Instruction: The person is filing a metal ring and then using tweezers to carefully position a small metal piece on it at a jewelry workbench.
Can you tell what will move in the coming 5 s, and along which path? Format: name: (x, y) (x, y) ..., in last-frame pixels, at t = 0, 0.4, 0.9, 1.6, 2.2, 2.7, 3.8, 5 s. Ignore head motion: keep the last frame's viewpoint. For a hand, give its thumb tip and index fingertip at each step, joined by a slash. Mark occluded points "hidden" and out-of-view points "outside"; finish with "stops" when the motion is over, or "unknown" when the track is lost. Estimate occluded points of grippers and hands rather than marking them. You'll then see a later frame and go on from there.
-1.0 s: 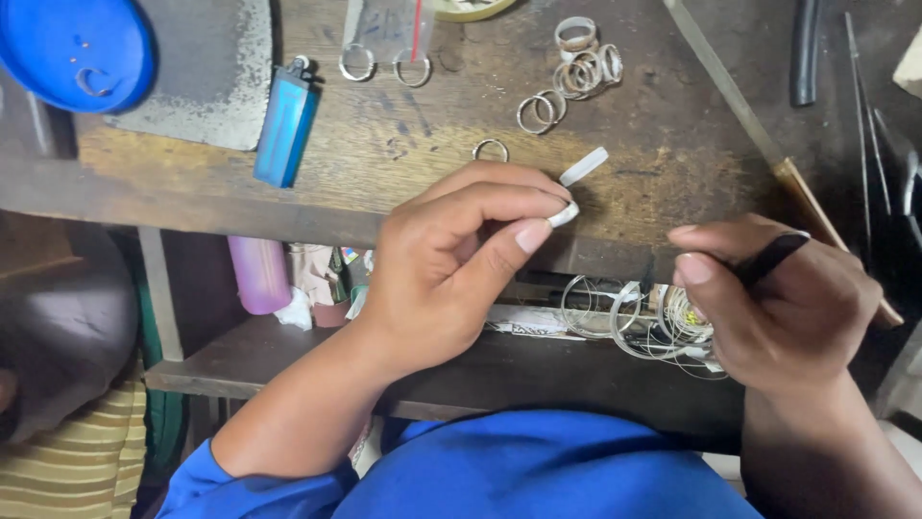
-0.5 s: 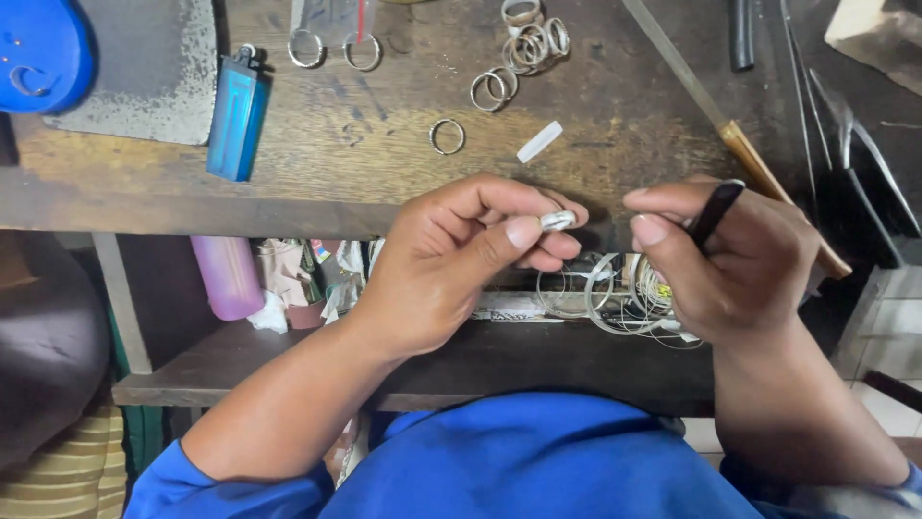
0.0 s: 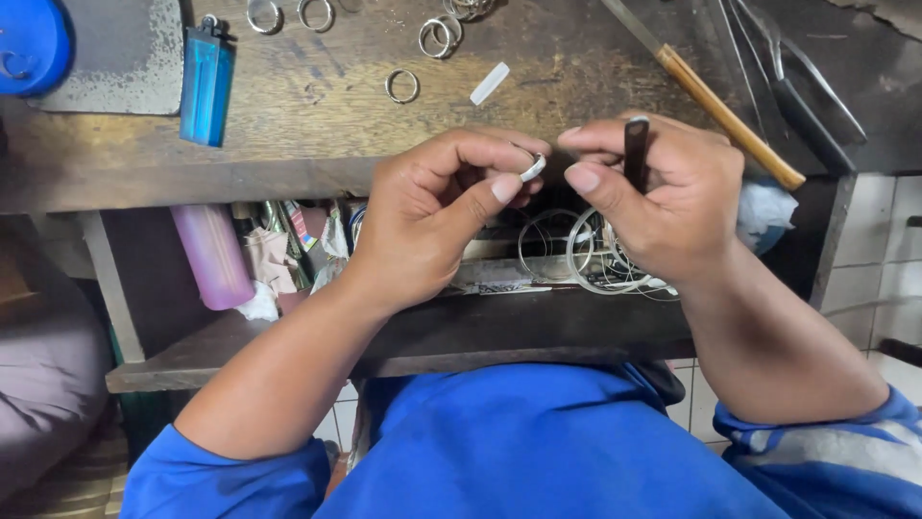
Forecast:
silver ring: (532, 167) (528, 195) (401, 78) hidden hidden hidden hidden (430, 103)
silver ring: (435, 39) (435, 39) (435, 39) (435, 44) (449, 91) (455, 86) (474, 123) (561, 211)
dark flat tweezers: (635, 156) (640, 143) (637, 140) (649, 127) (653, 122) (640, 138) (616, 93) (616, 93)
file with wooden handle: (663, 52) (663, 52) (663, 52) (663, 52) (663, 52) (663, 52) (663, 52) (577, 170)
left hand: (515, 181)/(526, 167) (523, 204)/(523, 186) (405, 86)/(399, 68) (433, 33)/outside (427, 83)/(437, 35) (415, 79)/(442, 44) (464, 112)/(471, 118) (563, 215)/(553, 215)
right hand: (569, 166)/(567, 142) (577, 148)/(572, 173) (581, 147)/(577, 151) (586, 143)/(580, 148) (594, 139)/(582, 143) (585, 151)/(579, 150) (802, 20)/outside (570, 204)/(577, 193)

